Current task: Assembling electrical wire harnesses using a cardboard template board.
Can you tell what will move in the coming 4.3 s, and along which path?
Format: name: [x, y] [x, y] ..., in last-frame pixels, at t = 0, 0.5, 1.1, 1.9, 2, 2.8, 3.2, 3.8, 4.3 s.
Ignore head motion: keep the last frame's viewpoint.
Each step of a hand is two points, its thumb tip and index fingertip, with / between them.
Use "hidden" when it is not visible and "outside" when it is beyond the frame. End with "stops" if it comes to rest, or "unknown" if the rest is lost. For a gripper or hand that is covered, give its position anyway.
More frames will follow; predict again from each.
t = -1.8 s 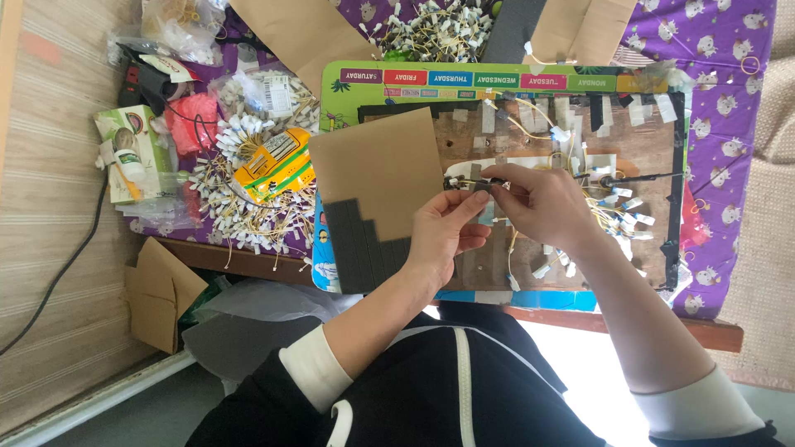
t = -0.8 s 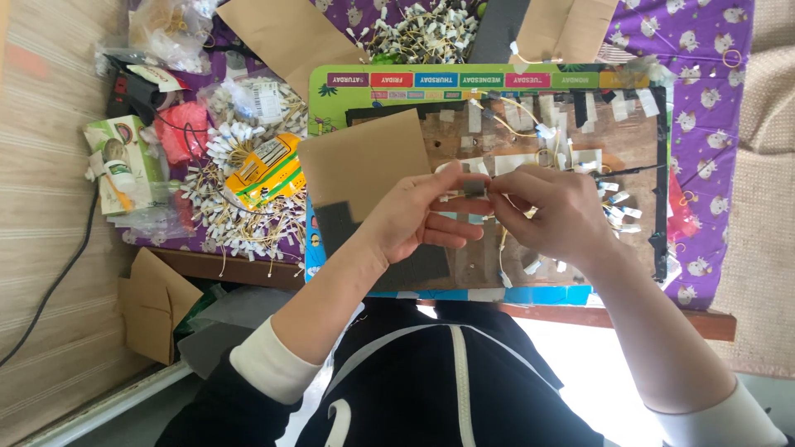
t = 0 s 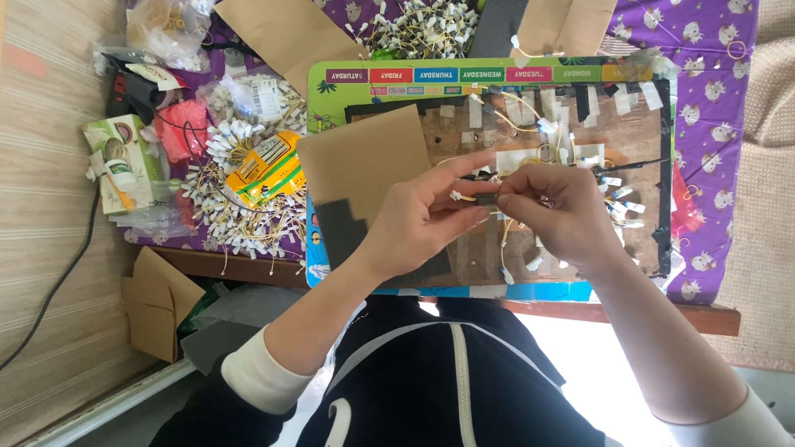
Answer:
yellow wire with white connectors: [501, 199] [509, 103] [505, 92] stops
yellow wire with white connectors: hidden hidden hidden [519, 178] [492, 182] [463, 176] [474, 177] stops
small black foam strip: [486, 199] [494, 98] [489, 88] stops
small black foam strip: hidden hidden [340, 219] [375, 198] [385, 198] [418, 170] [398, 170] [464, 184] [466, 181]
left hand: [490, 215]/[492, 150] [400, 176]/[415, 157] [345, 231]/[342, 215] [385, 209]/[369, 206] [392, 210]/[377, 206] [432, 179]/[412, 180] [413, 184]/[399, 185] [469, 191]/[455, 199] [469, 179]/[454, 196]
right hand: [507, 199]/[499, 199] [519, 106]/[514, 103] [500, 213]/[506, 210] [513, 194]/[516, 169] [489, 188]/[483, 181] [465, 177]/[456, 176] [479, 182]/[467, 173] [484, 183]/[472, 168] [487, 178]/[481, 177]

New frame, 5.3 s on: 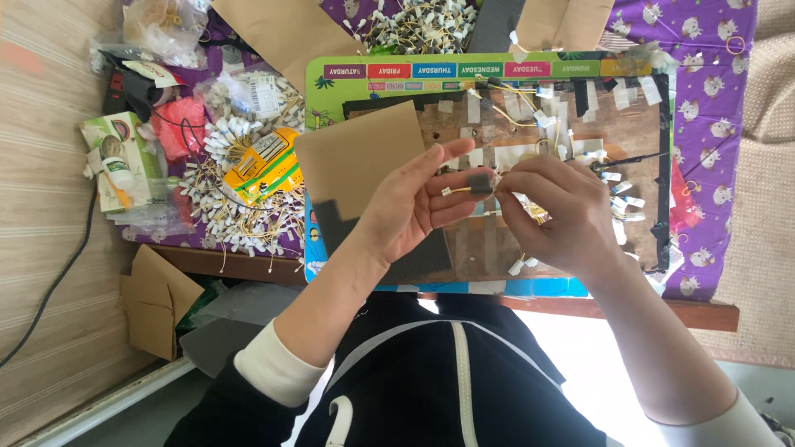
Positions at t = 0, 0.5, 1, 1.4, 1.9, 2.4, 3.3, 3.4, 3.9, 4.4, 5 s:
yellow wire with white connectors: [494, 187] [501, 173] [498, 137] stops
yellow wire with white connectors: hidden hidden hidden [554, 181] [471, 169] [467, 174] [476, 171] [479, 170] [484, 187] [487, 189] [512, 88]
small black foam strip: [479, 184] [490, 173] [475, 132] stops
small black foam strip: hidden hidden hidden [334, 220] [330, 213] [430, 206] [463, 179] [464, 177] [470, 187] [476, 189] [487, 82]
left hand: [440, 150]/[469, 142] [482, 186]/[501, 146] [320, 230]/[328, 202] [336, 228]/[332, 215] [342, 216]/[321, 211] [434, 222]/[420, 216] [465, 183]/[454, 204] [451, 186]/[469, 211] [485, 203]/[475, 156] [482, 209]/[473, 140] [335, 226]/[342, 201]
right hand: [504, 187]/[496, 189] [502, 177]/[492, 185] [544, 200]/[527, 196] [565, 180]/[553, 185] [464, 169]/[461, 173] [476, 169]/[471, 177] [490, 172]/[478, 171] [486, 169]/[477, 168] [494, 184]/[487, 186] [496, 191]/[491, 200] [530, 104]/[521, 93]

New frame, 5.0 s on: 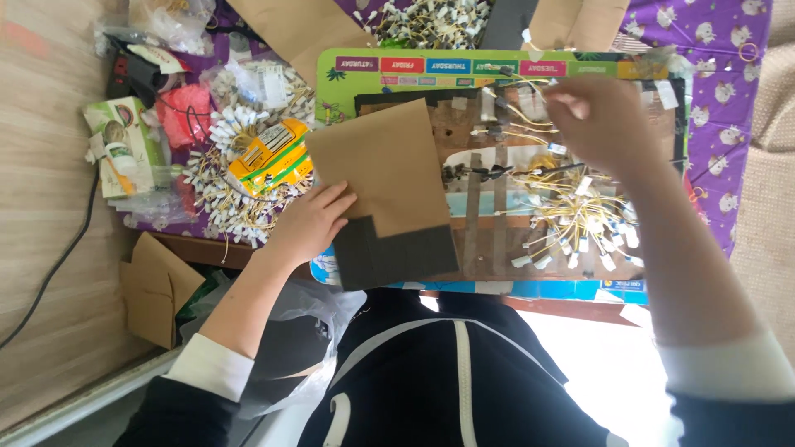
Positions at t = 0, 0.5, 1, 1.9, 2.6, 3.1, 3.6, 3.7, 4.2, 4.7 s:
yellow wire with white connectors: hidden [538, 179] [524, 176] [491, 171] [493, 170] [491, 169] [492, 171] [492, 170] [511, 184] [509, 195]
small black foam strip: hidden hidden [337, 221] [478, 191] [481, 174] [479, 173] [480, 172] [479, 172] [496, 171] [495, 193]
left hand: [346, 219]/[354, 195] [330, 231]/[339, 216] [341, 233]/[337, 221] [480, 198]/[476, 194] [486, 177]/[477, 185] [484, 176]/[477, 183] [487, 167]/[477, 185] [484, 170]/[476, 192] [441, 145]/[495, 184] [510, 210]/[503, 158]
right hand: [552, 101]/[543, 90] [533, 193]/[533, 188] [534, 178]/[520, 167] [497, 178]/[491, 145] [505, 176]/[496, 169] [503, 175]/[496, 168] [502, 176]/[496, 170] [503, 174]/[498, 169] [518, 182]/[513, 184] [515, 191]/[515, 194]

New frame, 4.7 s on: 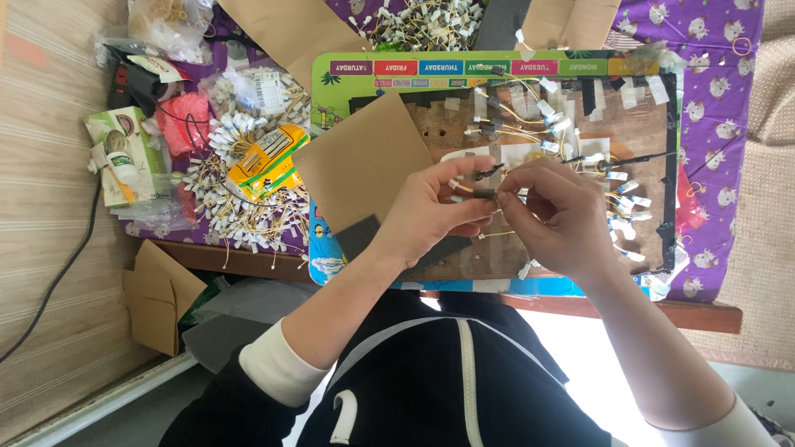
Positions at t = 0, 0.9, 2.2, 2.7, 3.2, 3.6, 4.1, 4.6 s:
yellow wire with white connectors: [498, 195] [518, 120] hidden hidden hidden hidden hidden hidden
yellow wire with white connectors: hidden hidden [472, 175] [480, 171] [482, 171] [484, 166] [503, 179] [509, 181]
small black foam strip: [484, 194] [492, 122] hidden hidden hidden hidden hidden hidden
small black foam strip: hidden hidden [365, 235] [473, 187] [468, 178] [469, 176] [489, 188] [495, 181]
left hand: [499, 210]/[492, 159] [450, 180]/[456, 135] [372, 242]/[369, 229] [474, 196]/[466, 196] [471, 181]/[463, 189] [460, 175]/[465, 206] [492, 199]/[495, 168] [485, 184]/[486, 130]
right hand: [503, 191]/[503, 194] [528, 125]/[520, 124] [465, 173]/[461, 165] [488, 177]/[480, 147] [490, 176]/[478, 154] [491, 165]/[486, 163] [512, 179]/[505, 179] [515, 188]/[506, 188]

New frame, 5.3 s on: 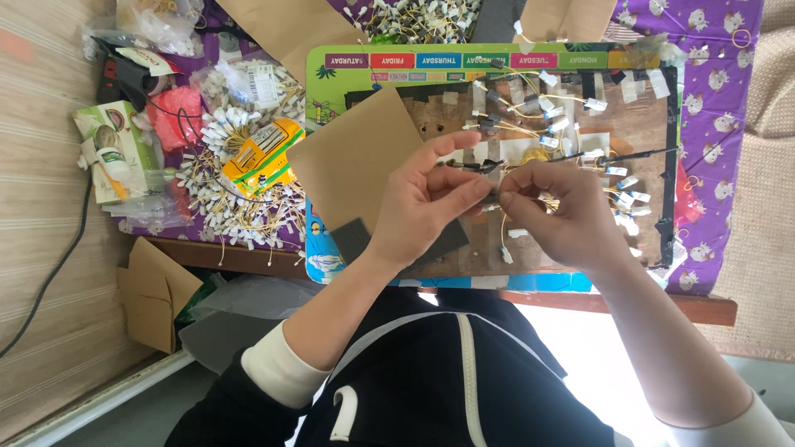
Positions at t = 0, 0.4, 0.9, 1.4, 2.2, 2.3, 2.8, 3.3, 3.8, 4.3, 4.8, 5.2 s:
yellow wire with white connectors: [502, 195] [518, 111] hidden hidden hidden hidden hidden hidden hidden hidden hidden hidden
yellow wire with white connectors: hidden hidden [502, 224] [505, 218] [489, 185] [487, 168] [468, 166] [478, 169] [481, 169] [480, 166] [494, 187] [501, 194]
small black foam strip: [491, 195] [496, 102] hidden hidden hidden hidden hidden hidden hidden hidden hidden hidden
small black foam strip: hidden hidden hidden [352, 238] [395, 211] [394, 209] [396, 209] [469, 182] [470, 178] [469, 171] [480, 183] [486, 187]
left hand: [488, 188]/[478, 137] [451, 162]/[464, 135] [362, 241]/[371, 216] [357, 251]/[355, 237] [396, 224]/[387, 213] [397, 221]/[387, 211] [397, 221]/[388, 210] [475, 191]/[463, 192] [478, 179]/[463, 189] [474, 169]/[453, 181] [471, 166]/[485, 177] [489, 197]/[487, 171]
right hand: [504, 196]/[499, 199] [524, 116]/[520, 112] [507, 208]/[523, 217] [507, 216]/[509, 214] [504, 188]/[490, 136] [502, 179]/[488, 130] [468, 165]/[465, 166] [489, 172]/[478, 146] [489, 173]/[479, 149] [493, 170]/[486, 166] [501, 184]/[495, 189] [512, 195]/[501, 195]

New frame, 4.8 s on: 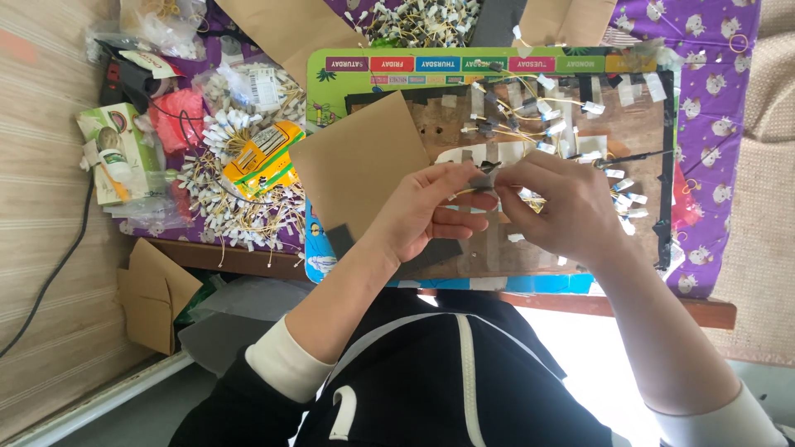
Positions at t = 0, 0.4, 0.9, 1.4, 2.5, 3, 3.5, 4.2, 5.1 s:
yellow wire with white connectors: [494, 185] [501, 192] [507, 198] [521, 98] hidden hidden hidden hidden hidden
yellow wire with white connectors: hidden hidden hidden hidden [471, 167] [478, 171] [482, 169] [492, 184] [507, 194]
small black foam strip: [481, 181] [486, 185] [496, 196] [498, 92] hidden hidden hidden hidden hidden
small black foam strip: hidden hidden hidden hidden [357, 244] [464, 199] [467, 177] [480, 171] [493, 193]
left hand: [472, 164]/[485, 175] [489, 194]/[487, 169] [501, 222]/[499, 151] [396, 197]/[401, 177] [364, 249]/[345, 243] [466, 212]/[452, 211] [472, 181]/[459, 193] [445, 142]/[486, 171] [505, 209]/[499, 144]
right hand: [502, 182]/[495, 187] [512, 193]/[501, 192] [521, 197]/[510, 206] [531, 109]/[528, 90] [471, 170]/[464, 165] [492, 174]/[476, 157] [491, 175]/[480, 160] [499, 179]/[494, 182] [511, 191]/[501, 198]

